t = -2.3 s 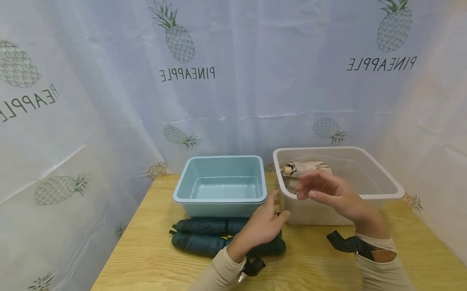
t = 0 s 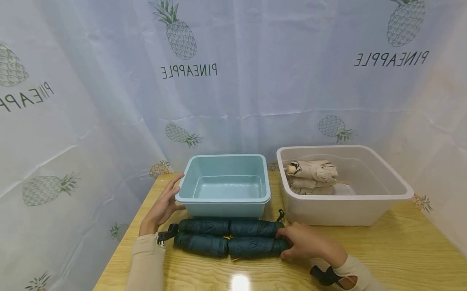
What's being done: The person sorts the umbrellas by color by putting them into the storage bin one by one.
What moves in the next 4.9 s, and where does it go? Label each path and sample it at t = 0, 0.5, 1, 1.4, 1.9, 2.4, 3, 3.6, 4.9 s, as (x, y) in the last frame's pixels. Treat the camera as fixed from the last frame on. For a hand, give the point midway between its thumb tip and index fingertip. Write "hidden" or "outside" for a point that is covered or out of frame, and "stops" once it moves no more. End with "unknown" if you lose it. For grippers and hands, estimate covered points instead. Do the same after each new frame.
dark green folded umbrella: (258, 247) (258, 247) (256, 242) (256, 242) (258, 236) (256, 225) (259, 218) (254, 207) (231, 165)
right hand: (279, 253) (279, 250) (275, 240) (273, 241) (276, 233) (279, 225) (282, 219) (278, 206) (249, 162)

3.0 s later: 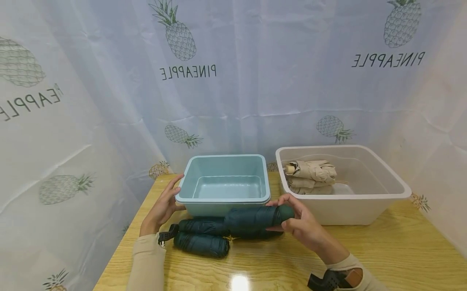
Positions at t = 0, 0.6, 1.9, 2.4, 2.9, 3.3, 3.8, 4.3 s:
dark green folded umbrella: (258, 217) (254, 207) (230, 166) (228, 168) (229, 174) (227, 179) (231, 190) (231, 190)
right hand: (282, 219) (277, 205) (248, 162) (239, 163) (235, 167) (236, 169) (241, 163) (247, 162)

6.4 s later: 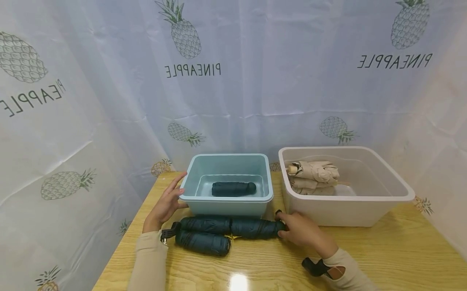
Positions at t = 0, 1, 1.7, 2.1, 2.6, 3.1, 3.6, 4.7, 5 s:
dark green folded umbrella: (258, 229) (257, 228) (256, 226) (256, 226) (255, 222) (257, 213) (260, 203) (248, 169) (240, 162)
right hand: (278, 230) (277, 232) (272, 229) (270, 228) (272, 223) (277, 214) (281, 205) (267, 170) (259, 161)

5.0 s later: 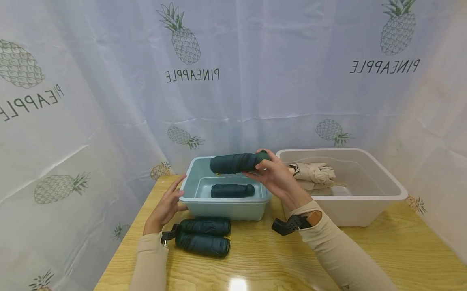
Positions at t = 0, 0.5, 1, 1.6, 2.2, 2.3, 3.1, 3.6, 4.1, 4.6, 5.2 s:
dark green folded umbrella: (239, 162) (234, 161) (233, 167) (228, 172) (231, 175) (231, 175) (237, 184) stops
right hand: (257, 162) (247, 156) (244, 161) (235, 166) (239, 167) (241, 166) (243, 161) (243, 188) (232, 232) (223, 247) (217, 253)

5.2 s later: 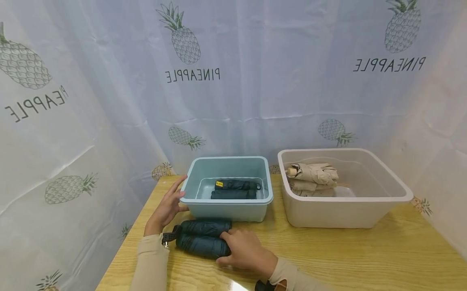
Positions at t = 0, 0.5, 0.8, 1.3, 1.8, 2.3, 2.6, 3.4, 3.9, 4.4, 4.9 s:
dark green folded umbrella: (204, 246) (203, 247) (204, 248) (206, 246) (210, 241) (211, 238) (211, 235) (222, 211) (230, 200) (235, 186) (233, 171)
right hand: (218, 255) (217, 254) (218, 253) (216, 244) (218, 241) (221, 235) (223, 232) (239, 210) (249, 199) (253, 186) (248, 169)

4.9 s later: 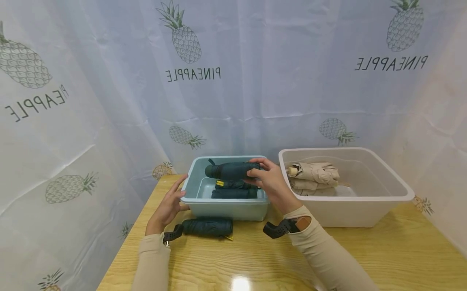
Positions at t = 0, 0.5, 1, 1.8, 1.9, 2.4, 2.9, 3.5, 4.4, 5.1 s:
dark green folded umbrella: (233, 171) (231, 172) (231, 178) (237, 184) stops
right hand: (248, 168) (241, 167) (241, 170) (242, 169) (241, 170) (234, 203) (226, 229) (223, 231) (222, 239) (215, 227)

